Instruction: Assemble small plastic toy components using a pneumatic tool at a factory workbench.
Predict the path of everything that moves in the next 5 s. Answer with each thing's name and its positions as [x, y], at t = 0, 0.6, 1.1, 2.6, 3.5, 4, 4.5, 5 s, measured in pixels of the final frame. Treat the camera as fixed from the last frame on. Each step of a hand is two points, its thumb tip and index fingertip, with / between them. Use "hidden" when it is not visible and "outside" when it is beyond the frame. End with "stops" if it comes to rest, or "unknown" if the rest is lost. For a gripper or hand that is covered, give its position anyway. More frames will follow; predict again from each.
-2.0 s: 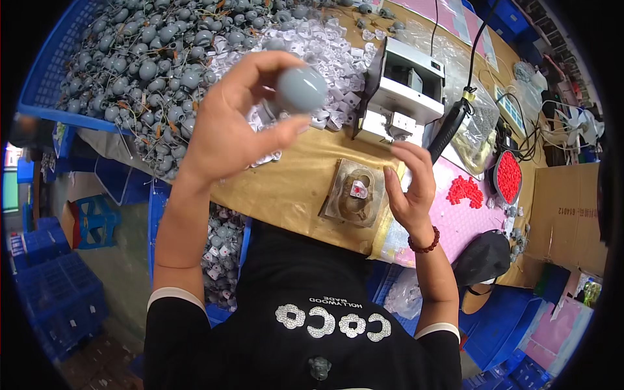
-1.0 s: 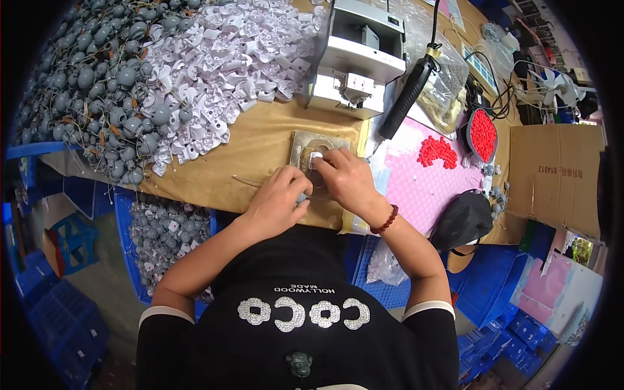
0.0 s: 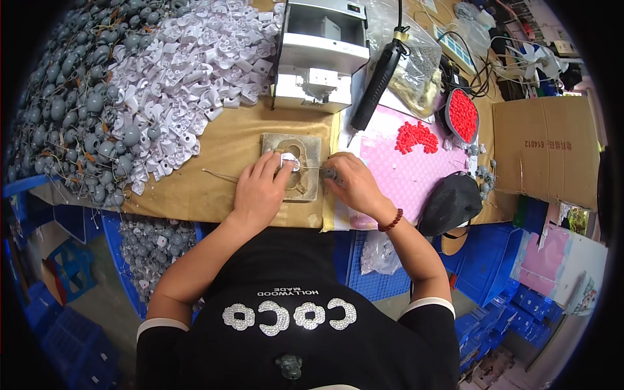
black powered screwdriver: [376, 86] [376, 86] [376, 86] [374, 74] [371, 73] [371, 73] [370, 73] [377, 81]
gray ball toy with cords: [331, 175] [310, 145] [294, 153] stops
left hand: [275, 186]/[289, 163] [274, 186]/[287, 164] [275, 184]/[285, 166] [280, 168]/[285, 150] [280, 168]/[284, 151] unknown
right hand: [331, 180]/[328, 167] [311, 154]/[313, 125] [296, 164]/[291, 142] [352, 91]/[388, 77] [351, 91]/[384, 77] [352, 91]/[384, 77] [351, 91]/[383, 78] [361, 87]/[380, 80]

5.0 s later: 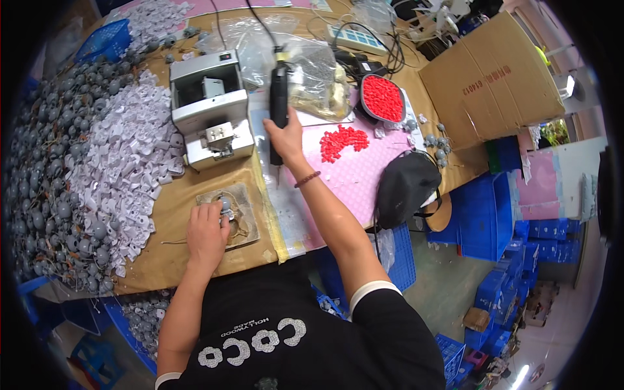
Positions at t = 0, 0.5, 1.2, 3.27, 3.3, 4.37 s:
black powered screwdriver: [279, 109] [285, 80] [243, 142] [274, 115] stops
left hand: [224, 220]/[220, 205] [227, 220]/[223, 205] [228, 219]/[224, 205] [229, 221]/[225, 205] [229, 222]/[225, 206] [142, 214]/[142, 203]
right hand: [265, 122]/[283, 106] [228, 108]/[252, 63] [206, 180]/[211, 136] [229, 185]/[231, 185] [228, 184]/[230, 184] [324, 166]/[322, 158]

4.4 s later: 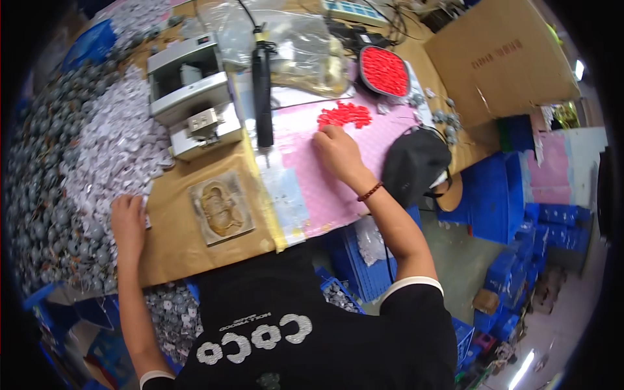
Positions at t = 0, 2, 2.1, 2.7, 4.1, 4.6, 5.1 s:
gray ball toy with cords: hidden hidden hidden hidden [158, 193] [218, 250] [214, 238]
white plastic housing: [145, 220] [219, 205] stops
left hand: [137, 212]/[136, 201] [217, 215]/[209, 200] [219, 215]/[210, 199] [219, 215]/[209, 196] [151, 199]/[150, 199] [225, 249]/[213, 228] [216, 243]/[208, 224]
right hand: [322, 145]/[318, 137] [331, 147]/[323, 141] [331, 147]/[323, 142] [250, 187]/[245, 183] [192, 208]/[176, 176] [232, 213]/[220, 207] [239, 215]/[217, 206]

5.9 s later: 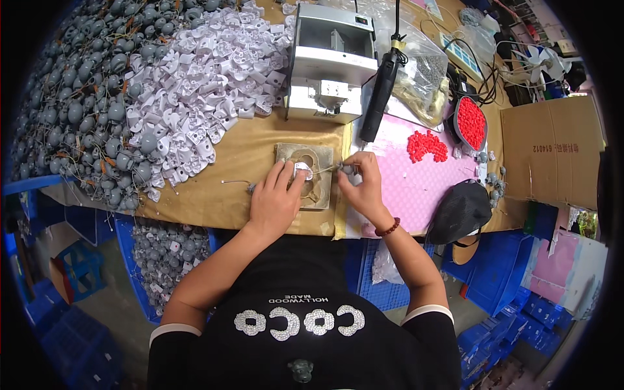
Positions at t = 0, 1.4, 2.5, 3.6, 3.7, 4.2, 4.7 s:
black powered screwdriver: [378, 97] [380, 95] [355, 38] [340, 142] [329, 150] [313, 149] [377, 99]
gray ball toy with cords: [351, 175] [309, 172] [308, 173] hidden hidden hidden [306, 167]
left hand: [294, 192]/[303, 174] [299, 179]/[307, 161] [301, 178]/[305, 162] [299, 180]/[301, 160] stops
right hand: [340, 177]/[345, 162] [365, 112]/[382, 94] [322, 47]/[336, 36] [295, 163]/[306, 139] [291, 168]/[299, 153] [290, 178]/[298, 141] [367, 111]/[376, 102]

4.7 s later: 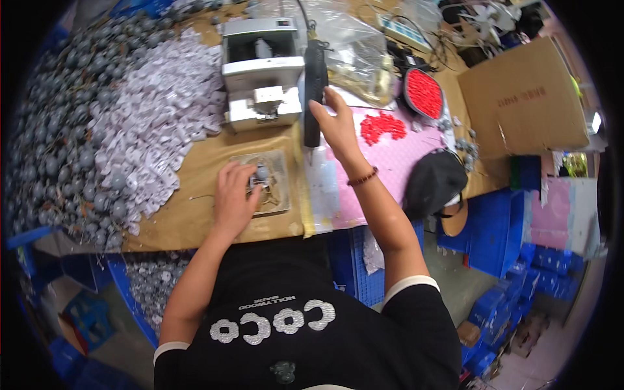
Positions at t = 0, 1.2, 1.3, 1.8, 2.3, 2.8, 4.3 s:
black powered screwdriver: [314, 93] [307, 107] stops
white plastic housing: hidden hidden hidden [209, 198] [258, 180] stops
left hand: [254, 188]/[250, 169] [165, 203]/[162, 189] [170, 200]/[167, 186] [208, 212]/[204, 198] [253, 190]/[252, 177] [211, 200]/[202, 181] [209, 210]/[216, 154]
right hand: [305, 107]/[313, 96] [311, 171]/[308, 167] [333, 162]/[331, 156] [362, 138]/[360, 136] [301, 163]/[299, 156] [269, 187]/[262, 181] [258, 172]/[249, 134]

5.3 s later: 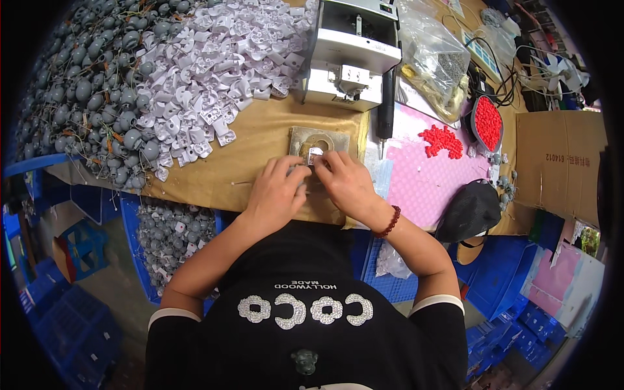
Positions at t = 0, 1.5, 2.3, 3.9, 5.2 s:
black powered screwdriver: [386, 102] [386, 102] [427, 86] [392, 129] [404, 104]
gray ball toy with cords: [304, 171] [322, 149] [323, 146] [325, 156] [322, 147]
left hand: [300, 190]/[306, 172] [302, 177]/[314, 162] [314, 163]/[321, 146] [315, 160]/[319, 149] [313, 162]/[315, 142]
right hand: [327, 181]/[319, 164] [323, 159]/[325, 132] [397, 84]/[426, 74] [323, 144]/[345, 96] [351, 121]/[368, 94]

